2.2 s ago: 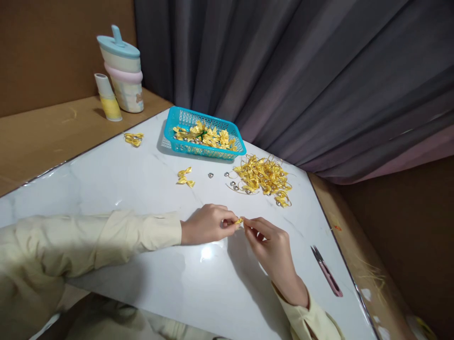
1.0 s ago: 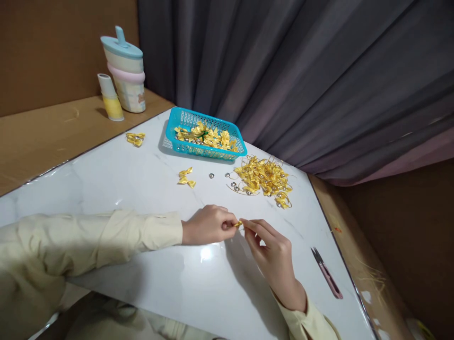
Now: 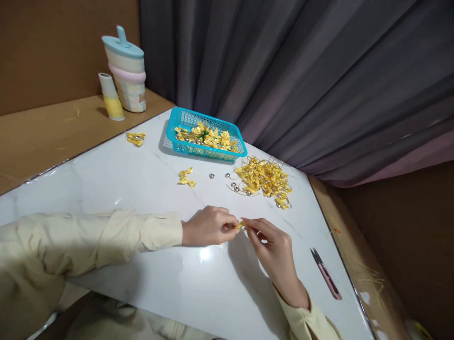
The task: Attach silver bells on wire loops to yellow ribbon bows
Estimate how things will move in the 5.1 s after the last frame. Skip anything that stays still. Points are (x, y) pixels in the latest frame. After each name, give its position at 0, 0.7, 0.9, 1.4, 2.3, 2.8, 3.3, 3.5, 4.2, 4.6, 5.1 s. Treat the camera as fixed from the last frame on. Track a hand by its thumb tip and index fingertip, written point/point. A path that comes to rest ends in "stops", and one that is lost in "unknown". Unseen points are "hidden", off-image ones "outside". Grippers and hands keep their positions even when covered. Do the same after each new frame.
yellow ribbon bow with bell and wire loop: (240, 226) (241, 224) (242, 222) (239, 225) (240, 229) (238, 233) (240, 229) (241, 225) (238, 217) (242, 217) (248, 219)
left hand: (237, 229)/(236, 232) (238, 227)/(236, 231) (237, 225)/(234, 231) (234, 228)/(234, 232) (237, 231)/(233, 237) (231, 235)/(231, 240) (234, 231)/(230, 238) (236, 228)/(234, 233) (237, 220)/(234, 225) (243, 220)/(237, 226) (247, 222)/(244, 227)
right hand: (252, 226)/(240, 223) (254, 232)/(245, 231) (254, 234)/(245, 232) (250, 229)/(242, 227) (252, 227)/(242, 217) (251, 226)/(239, 203) (254, 232)/(238, 205) (253, 234)/(243, 213) (232, 228)/(241, 224) (238, 223)/(234, 230) (240, 224)/(237, 232)

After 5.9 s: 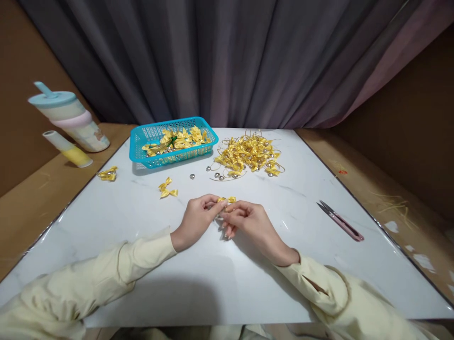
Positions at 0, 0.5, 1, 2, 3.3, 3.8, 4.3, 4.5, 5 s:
yellow ribbon bow with bell and wire loop: (227, 201) (223, 200) (225, 201) (229, 219) (234, 228) (235, 229) (237, 228) (239, 229) (236, 225)
left hand: (227, 202)/(225, 207) (226, 200)/(224, 206) (227, 201)/(225, 207) (232, 217)/(227, 225) (238, 227)/(234, 232) (238, 230)/(234, 233) (239, 226)/(234, 231) (239, 228)/(235, 231) (237, 215)/(233, 227)
right hand: (220, 212)/(225, 215) (225, 217)/(228, 205) (227, 215)/(229, 213) (230, 203)/(230, 191) (250, 185)/(259, 175) (249, 187)/(253, 180) (247, 227)/(231, 215) (245, 227)/(234, 220) (243, 211)/(235, 208)

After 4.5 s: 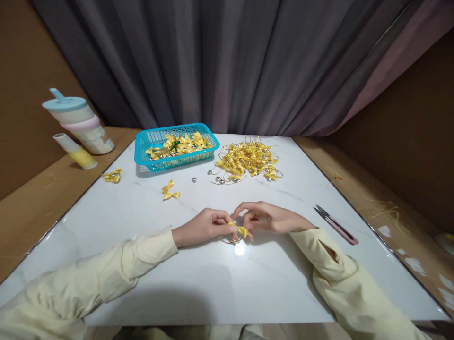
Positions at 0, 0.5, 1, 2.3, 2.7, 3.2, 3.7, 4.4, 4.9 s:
yellow ribbon bow with bell and wire loop: (240, 230) (236, 226) (234, 231) (232, 212) (232, 209) (230, 206) (229, 206) (230, 205) (232, 203)
pink thread snips: (337, 226) (337, 226) (337, 226) (334, 217) (263, 215) (249, 211) (243, 209) (236, 210) (237, 207)
left hand: (240, 229)/(235, 233) (237, 217)/(233, 229) (235, 223)/(237, 228) (235, 202)/(245, 205) (234, 199)/(244, 201) (233, 197)/(243, 195) (233, 198)/(243, 195) (233, 195)/(236, 206) (232, 198)/(227, 206)
right hand: (245, 229)/(234, 222) (243, 213)/(236, 210) (236, 207)/(233, 204) (326, 210)/(322, 214) (252, 222)/(260, 227) (243, 212)/(242, 220) (236, 210)/(235, 213) (234, 213)/(234, 203) (234, 212)/(238, 199)

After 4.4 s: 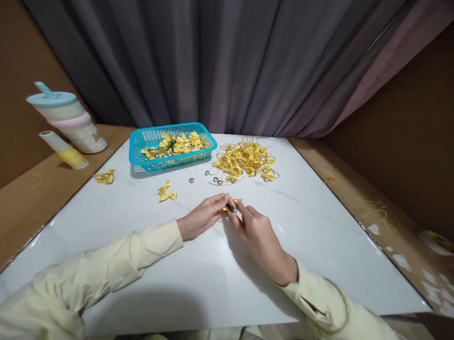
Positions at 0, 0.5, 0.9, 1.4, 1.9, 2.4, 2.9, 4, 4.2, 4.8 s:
yellow ribbon bow with bell and wire loop: (229, 206) (232, 205) (232, 204) (233, 204) (233, 204) (233, 204) (228, 203) (226, 206) (227, 206) (232, 195)
pink thread snips: (236, 212) (237, 209) (239, 208) (239, 209) (238, 208) (238, 207) (268, 209) (339, 213) (354, 214) (354, 214)
left hand: (232, 196)/(235, 207) (231, 200)/(226, 207) (230, 201)/(224, 206) (232, 200)/(225, 208) (233, 200)/(225, 207) (233, 201)/(225, 209) (230, 192)/(227, 204) (225, 207)/(222, 205) (230, 209)/(225, 207) (232, 198)/(233, 199)
right hand: (232, 214)/(233, 204) (233, 213)/(237, 200) (234, 215)/(236, 200) (233, 214)/(236, 200) (235, 215)/(236, 201) (239, 217)/(235, 203) (261, 213)/(264, 209) (320, 197)/(320, 204) (250, 203)/(250, 204) (229, 204)/(232, 193)

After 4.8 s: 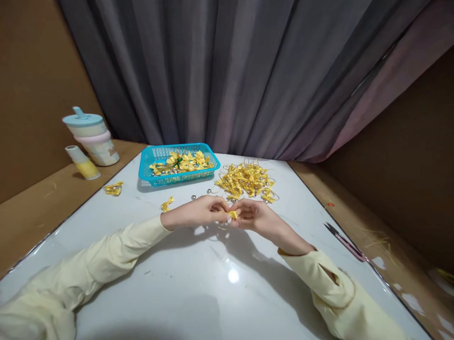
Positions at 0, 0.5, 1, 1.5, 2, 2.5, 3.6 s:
yellow ribbon bow with bell and wire loop: (231, 215) (225, 214) (235, 218) (233, 212) (231, 212) (232, 212) (235, 197)
left hand: (231, 218)/(232, 219) (223, 214)/(223, 217) (235, 214)/(236, 217) (236, 214)/(236, 217) (236, 215)/(236, 219) (233, 215)/(237, 217) (232, 207)/(231, 200)
right hand: (228, 224)/(231, 213) (233, 220)/(231, 210) (248, 210)/(235, 197) (244, 210)/(232, 199) (251, 218)/(231, 201) (246, 210)/(235, 198) (245, 200)/(247, 200)

